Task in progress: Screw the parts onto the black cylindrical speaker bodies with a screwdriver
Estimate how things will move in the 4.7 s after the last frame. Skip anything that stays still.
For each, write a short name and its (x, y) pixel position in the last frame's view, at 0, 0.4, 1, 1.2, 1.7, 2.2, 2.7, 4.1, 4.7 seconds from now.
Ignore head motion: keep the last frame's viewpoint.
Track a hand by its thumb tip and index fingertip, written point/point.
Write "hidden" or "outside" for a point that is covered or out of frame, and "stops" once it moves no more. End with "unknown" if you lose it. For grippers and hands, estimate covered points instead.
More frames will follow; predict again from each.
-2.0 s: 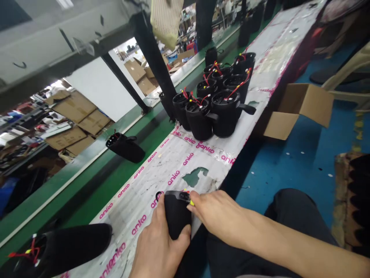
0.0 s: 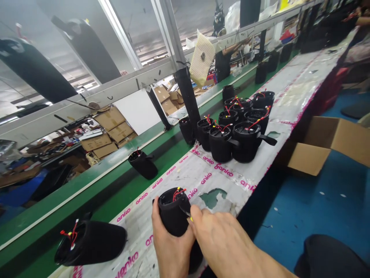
yellow-handled screwdriver: (190, 219) (202, 229) (127, 170) (129, 170) (162, 177) (213, 210) (210, 217) (209, 218) (206, 218)
black cylindrical speaker body: (179, 222) (152, 217) (128, 218) (121, 224) (118, 230) stops
black cylindrical speaker body: (143, 164) (143, 164) (141, 173) (142, 172) (166, 192) (193, 219) (192, 225) (193, 226) (195, 228)
left hand: (187, 215)/(156, 198) (156, 208)/(116, 208) (126, 214)/(111, 218) (118, 218)/(99, 223) (142, 220)/(118, 220) (188, 233)/(181, 198) (192, 230)/(184, 198) (193, 227)/(183, 200) (195, 226)/(184, 200)
right hand: (204, 225)/(193, 218) (198, 235)/(194, 223) (131, 174)/(129, 171) (130, 174)/(129, 169) (156, 188)/(154, 183) (212, 211)/(210, 210) (209, 221)/(211, 223) (208, 220)/(211, 225) (210, 221)/(209, 220)

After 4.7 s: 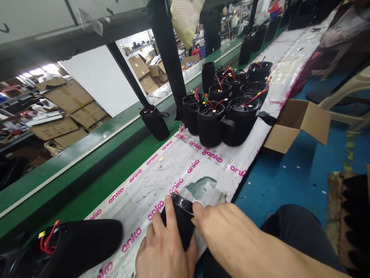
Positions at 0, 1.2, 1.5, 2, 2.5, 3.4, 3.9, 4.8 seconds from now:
yellow-handled screwdriver: (193, 215) (200, 220) (195, 217) (211, 215) (209, 222) (207, 226) (196, 217) (208, 221)
black cylindrical speaker body: (181, 221) (182, 224) (180, 223) (179, 233) (179, 222) (186, 226) (182, 223) (187, 222)
left hand: (181, 228)/(166, 199) (182, 230)/(168, 200) (181, 227)/(165, 199) (182, 231)/(165, 201) (182, 227)/(164, 198) (191, 230)/(169, 204) (189, 224)/(169, 203) (192, 230)/(171, 197)
right hand: (199, 219)/(197, 217) (201, 223)/(202, 226) (197, 219)/(198, 221) (210, 220)/(204, 218) (207, 226)/(203, 224) (209, 235)/(204, 219) (204, 223)/(199, 215) (208, 227)/(207, 227)

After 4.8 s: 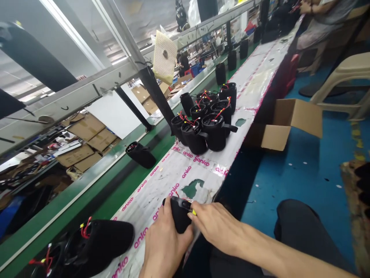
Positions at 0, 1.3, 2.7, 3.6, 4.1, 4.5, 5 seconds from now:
yellow-handled screwdriver: (194, 212) (196, 216) (197, 216) (193, 214) (192, 213) (178, 213) (169, 223)
black cylindrical speaker body: (180, 216) (182, 219) (183, 219) (183, 218) (178, 223) (161, 228) (157, 237)
left hand: (183, 222)/(168, 198) (186, 222)/(169, 200) (186, 222)/(169, 200) (187, 218)/(168, 201) (182, 216)/(172, 196) (161, 210)/(140, 198) (159, 224)/(134, 206)
right hand: (193, 216)/(194, 218) (195, 218)/(198, 222) (197, 222)/(198, 219) (198, 217)/(196, 212) (193, 216)/(193, 213) (177, 215)/(176, 215) (168, 223)/(171, 229)

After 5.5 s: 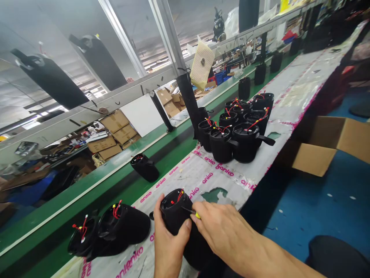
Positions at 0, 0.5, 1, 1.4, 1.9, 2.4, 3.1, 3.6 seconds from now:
yellow-handled screwdriver: (197, 215) (198, 214) (195, 209) (193, 207) (229, 244) (212, 233) (195, 222) (193, 222)
black cylindrical speaker body: (184, 226) (185, 226) (188, 224) (186, 224) (181, 223) (187, 234) stops
left hand: (187, 215)/(163, 195) (188, 213)/(163, 195) (192, 211)/(166, 194) (191, 210)/(165, 194) (181, 204)/(159, 195) (174, 214)/(164, 198) (181, 218)/(167, 200) (186, 218)/(166, 202)
right hand: (197, 216)/(198, 222) (199, 214)/(199, 220) (215, 219)/(204, 220) (209, 215)/(202, 217) (225, 235)/(221, 237) unknown

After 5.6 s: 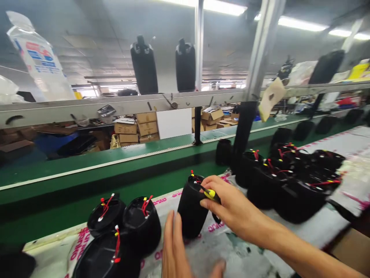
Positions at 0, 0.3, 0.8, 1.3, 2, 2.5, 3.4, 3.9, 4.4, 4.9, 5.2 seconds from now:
yellow-handled screwdriver: (211, 194) (294, 234) (285, 254) outside (266, 256) (262, 256) (258, 249) (270, 255) (298, 277) (274, 265) (270, 263)
black cylindrical speaker body: (194, 205) (248, 254) outside (277, 263) (278, 251) (270, 244) (269, 243) (271, 247) (300, 276) (281, 256) (278, 253)
left hand: (207, 248)/(174, 212) (234, 243)/(209, 206) outside/(226, 235) (237, 262)/(218, 223) (244, 258)/(224, 219) (240, 256)/(222, 219) (241, 258)/(222, 218) (241, 253)/(219, 217) outside/(231, 228) (240, 262)/(225, 218) (240, 263)/(225, 219)
right hand: (204, 199)/(203, 199) (267, 231)/(258, 221) (275, 250)/(267, 237) outside/(273, 270) (264, 255)/(264, 263) (260, 255)/(257, 262) (261, 255)/(262, 263) (266, 248)/(264, 256) outside/(286, 273) (280, 275)/(270, 258) (275, 268)/(266, 260)

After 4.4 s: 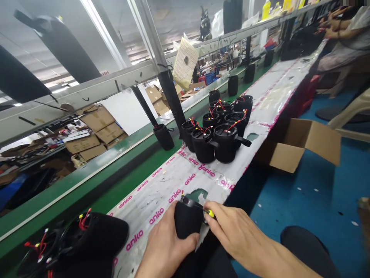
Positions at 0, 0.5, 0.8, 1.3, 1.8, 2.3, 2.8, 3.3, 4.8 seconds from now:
yellow-handled screwdriver: (210, 213) (200, 212) (198, 212) (195, 209) (197, 211) (195, 207) (192, 206) (190, 203) (198, 208)
black cylindrical speaker body: (187, 222) (182, 214) stops
left hand: (190, 234)/(175, 201) (182, 222)/(171, 194) (183, 223)/(171, 195) (182, 221)/(171, 195) (181, 218)/(170, 195) (182, 221)/(170, 196) (182, 220)/(170, 195) (182, 217)/(170, 195) (183, 217)/(169, 198)
right hand: (210, 216)/(204, 215) (202, 218)/(198, 209) (200, 215)/(197, 211) (204, 215)/(199, 213) (195, 207)/(196, 210) (193, 209)/(196, 214) (194, 210)/(197, 215) (194, 207)/(195, 210) (196, 203)/(196, 208)

